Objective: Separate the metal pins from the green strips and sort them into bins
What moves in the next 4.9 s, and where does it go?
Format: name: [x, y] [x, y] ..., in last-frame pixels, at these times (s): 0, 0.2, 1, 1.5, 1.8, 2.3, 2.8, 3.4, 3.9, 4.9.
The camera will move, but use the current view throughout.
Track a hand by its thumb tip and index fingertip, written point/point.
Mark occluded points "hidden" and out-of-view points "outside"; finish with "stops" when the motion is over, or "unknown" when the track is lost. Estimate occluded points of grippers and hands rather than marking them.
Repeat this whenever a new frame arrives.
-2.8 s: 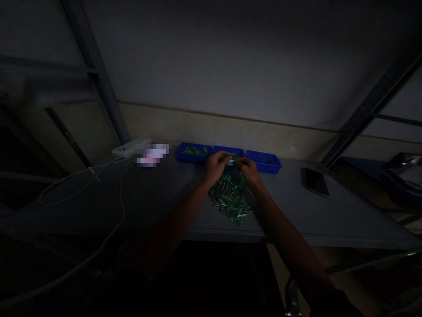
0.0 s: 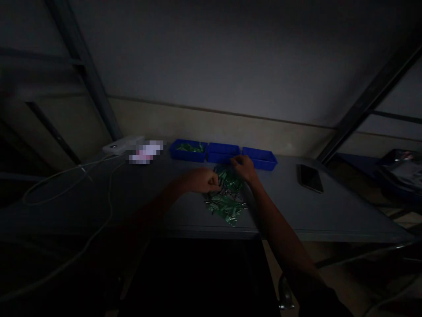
green plastic strip: [221, 203] [221, 203] [221, 203] [221, 203] [221, 203] [221, 203] [221, 203] [222, 199] [216, 154] [211, 160]
left hand: [219, 188]/[216, 190] [215, 194]/[209, 195] [216, 193]/[215, 196] [214, 194]/[213, 196] [214, 196]/[213, 198] [213, 194]/[211, 198] [213, 197]/[215, 193] [213, 194]/[214, 194] [208, 156]/[209, 155] [211, 157]/[213, 159]
right hand: [232, 159]/[230, 161] [231, 159]/[230, 161] [230, 159]/[228, 161] [229, 160]/[227, 162] [228, 161]/[227, 162] [228, 161]/[227, 163] [227, 162]/[226, 163] [226, 162]/[226, 163] [232, 150]/[228, 159] [215, 167]/[213, 166]

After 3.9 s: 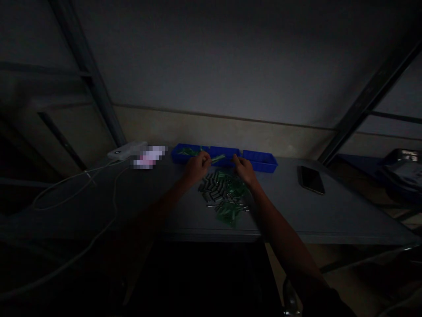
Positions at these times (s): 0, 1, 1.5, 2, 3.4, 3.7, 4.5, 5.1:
green plastic strip: [217, 158] [213, 165] [215, 171] [213, 165] [196, 151] [196, 153] hidden hidden
green plastic strip: [228, 214] [228, 214] [228, 214] [228, 214] [228, 214] [228, 214] [232, 217] [223, 162]
left hand: [210, 161]/[211, 160] [213, 162]/[214, 163] [214, 174]/[220, 169] [209, 160]/[212, 167] [191, 150]/[190, 149] [192, 154]/[191, 155] [234, 236]/[246, 211] [225, 161]/[221, 159]
right hand: [233, 154]/[229, 163] [217, 171]/[215, 170] [221, 162]/[223, 172] [217, 169]/[212, 167] [223, 161]/[220, 164] [223, 161]/[221, 166] [225, 161]/[223, 169] [230, 154]/[227, 166]

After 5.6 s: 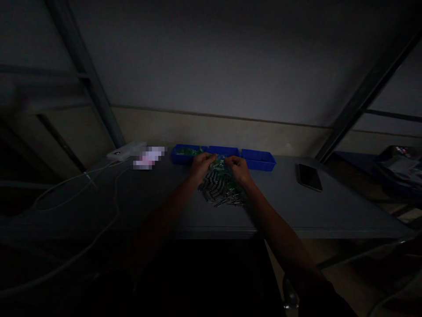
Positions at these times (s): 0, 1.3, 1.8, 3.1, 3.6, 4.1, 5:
green plastic strip: [220, 164] [220, 167] [220, 164] [196, 151] [197, 151] [199, 152] hidden
left hand: [218, 155]/[214, 161] [218, 163]/[215, 162] [216, 164]/[214, 160] [192, 149]/[194, 146] [192, 154]/[194, 151] [200, 155]/[197, 158] [213, 165]/[213, 163]
right hand: [225, 159]/[227, 165] [225, 159]/[226, 164] [227, 159]/[230, 163] [229, 157]/[228, 155] [230, 158]/[229, 156] [230, 165]/[230, 164] [229, 169]/[228, 166]

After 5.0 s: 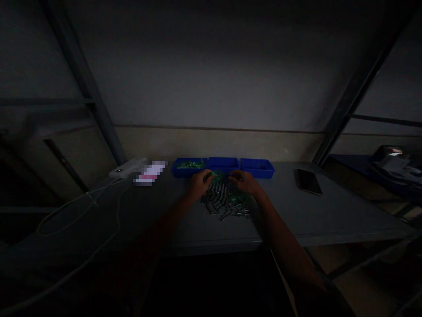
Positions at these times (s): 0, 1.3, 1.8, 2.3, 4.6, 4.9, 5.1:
green plastic strip: hidden [228, 191] [228, 191] [228, 191] [220, 178] [216, 168] [219, 172]
right hand: [230, 179]/[229, 176] [239, 187]/[239, 185] [236, 194]/[236, 186] [241, 184]/[240, 178] unknown

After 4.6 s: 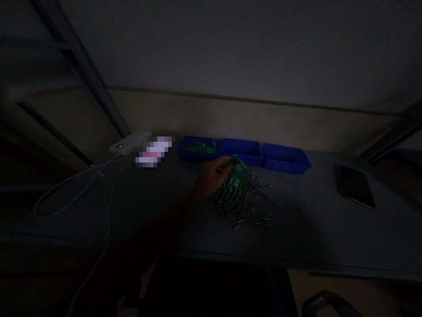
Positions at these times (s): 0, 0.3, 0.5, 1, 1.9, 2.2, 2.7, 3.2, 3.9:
green plastic strip: [235, 168] [231, 156] [235, 163] [235, 168] [194, 146] [206, 148] stops
green plastic strip: [236, 183] [236, 183] [236, 183] [236, 183] [236, 183] [236, 183] [236, 183] [236, 183] [237, 166]
left hand: [231, 167]/[234, 162] [223, 162]/[223, 158] [225, 169]/[230, 172] [224, 157]/[232, 174] [185, 140]/[186, 138] [202, 142]/[203, 141] [202, 143]/[202, 142] [206, 152]/[206, 152] [211, 150]/[203, 157]

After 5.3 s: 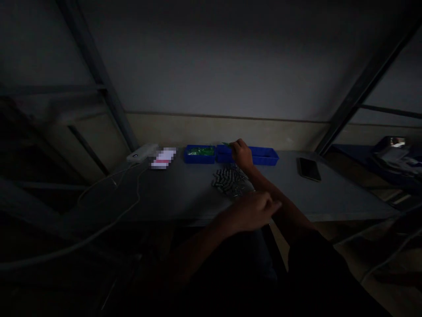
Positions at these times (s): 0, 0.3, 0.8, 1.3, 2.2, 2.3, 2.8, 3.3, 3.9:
green plastic strip: [226, 145] [221, 152] [222, 156] [225, 158] [225, 163] [225, 163] [207, 151] [204, 148] [207, 152]
left hand: [277, 200]/[269, 207] [211, 144]/[217, 154] [219, 157]/[219, 153] [222, 160]/[224, 160] [230, 164]/[229, 165] [231, 166]/[230, 164] [207, 153]/[208, 149] [200, 149]/[203, 146] [203, 155]/[201, 157]
right hand: [234, 147]/[230, 145] [229, 155]/[224, 151] [226, 155]/[225, 161] [227, 157]/[225, 155] [229, 154]/[228, 164] [229, 155]/[229, 163] [232, 155]/[230, 158] [242, 172]/[241, 175] [234, 184]/[235, 181]

